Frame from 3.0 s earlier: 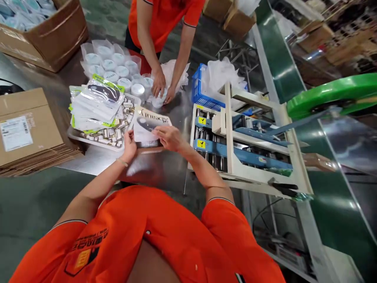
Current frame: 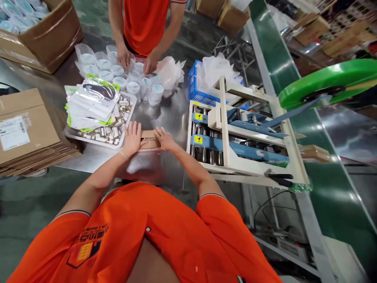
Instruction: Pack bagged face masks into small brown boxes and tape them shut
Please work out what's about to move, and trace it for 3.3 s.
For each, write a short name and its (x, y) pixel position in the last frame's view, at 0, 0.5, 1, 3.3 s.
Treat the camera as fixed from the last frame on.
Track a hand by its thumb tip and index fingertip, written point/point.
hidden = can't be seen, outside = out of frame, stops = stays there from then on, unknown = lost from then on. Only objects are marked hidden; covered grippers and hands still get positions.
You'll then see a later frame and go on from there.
small brown cardboard box: (148, 141) (172, 130) (213, 119) (312, 154)
small brown cardboard box: (22, 126) (22, 126) hidden (160, 153)
left hand: (147, 141)/(139, 126) (161, 141)/(155, 125) (200, 130)/(199, 115) (163, 137)/(159, 140)
right hand: (159, 151)/(153, 131) (169, 148)/(174, 132) (178, 184)/(178, 173) (161, 170)/(157, 163)

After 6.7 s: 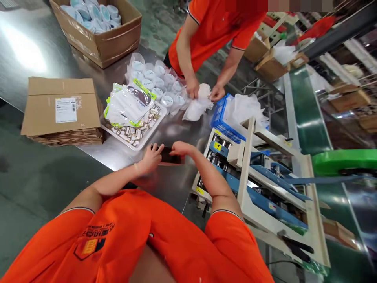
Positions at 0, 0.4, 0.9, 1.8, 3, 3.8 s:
small brown cardboard box: (168, 156) (157, 150) (163, 151) (166, 156) (173, 164) (181, 166)
bagged black mask with green header: (134, 101) (134, 101) (134, 101) (136, 104) (160, 151) hidden
left hand: (157, 158)/(160, 158) (159, 163)/(162, 153) (161, 163)/(161, 148) (162, 162)/(160, 148) (161, 157)/(158, 155) (160, 157)/(156, 142)
right hand: (167, 147)/(170, 149) (147, 127)/(147, 124) (170, 148)/(168, 148) (150, 117)/(147, 117) (160, 156)/(161, 155) (164, 162)/(168, 142)

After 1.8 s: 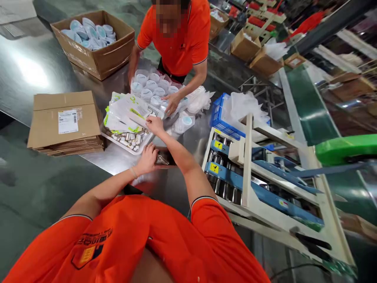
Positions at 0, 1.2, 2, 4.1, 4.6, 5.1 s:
small brown cardboard box: (163, 159) (159, 156) (158, 159) hidden hidden (359, 227)
small brown cardboard box: (64, 119) (64, 119) (64, 119) (72, 121) (165, 161) (175, 163)
bagged black mask with green header: (133, 112) (161, 156) hidden hidden hidden hidden
left hand: (162, 166)/(159, 152) (162, 161)/(159, 159) (160, 161)/(155, 147) (57, 141)/(52, 143) (145, 158)/(146, 146) unknown
right hand: (147, 123)/(145, 124) (160, 160)/(161, 159) (165, 166)/(167, 146) unknown

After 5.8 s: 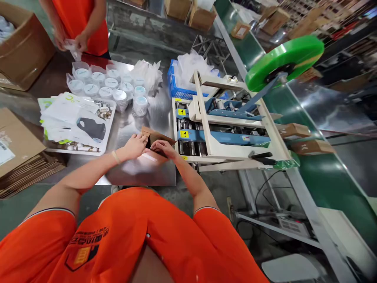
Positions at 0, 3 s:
small brown cardboard box: (156, 144) (138, 139)
left hand: (149, 148)/(146, 142) (140, 151)/(136, 139)
right hand: (153, 143)/(152, 147) (128, 136)/(135, 137)

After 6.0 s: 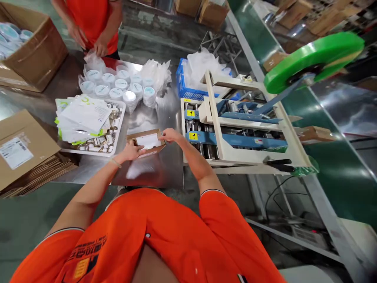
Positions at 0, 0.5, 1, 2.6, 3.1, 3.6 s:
small brown cardboard box: (146, 144) (146, 143) (148, 145) hidden hidden (306, 131)
small brown cardboard box: (21, 148) (21, 148) (21, 148) (19, 150) (96, 142) (145, 150)
right hand: (162, 138)/(165, 140) (146, 138)/(149, 138) unknown

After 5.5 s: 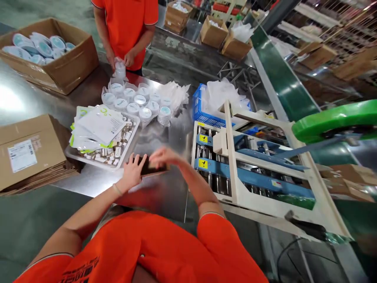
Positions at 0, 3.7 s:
left hand: (140, 175)/(146, 155) (140, 158)/(139, 155)
right hand: (149, 149)/(149, 145) (150, 122)/(149, 124)

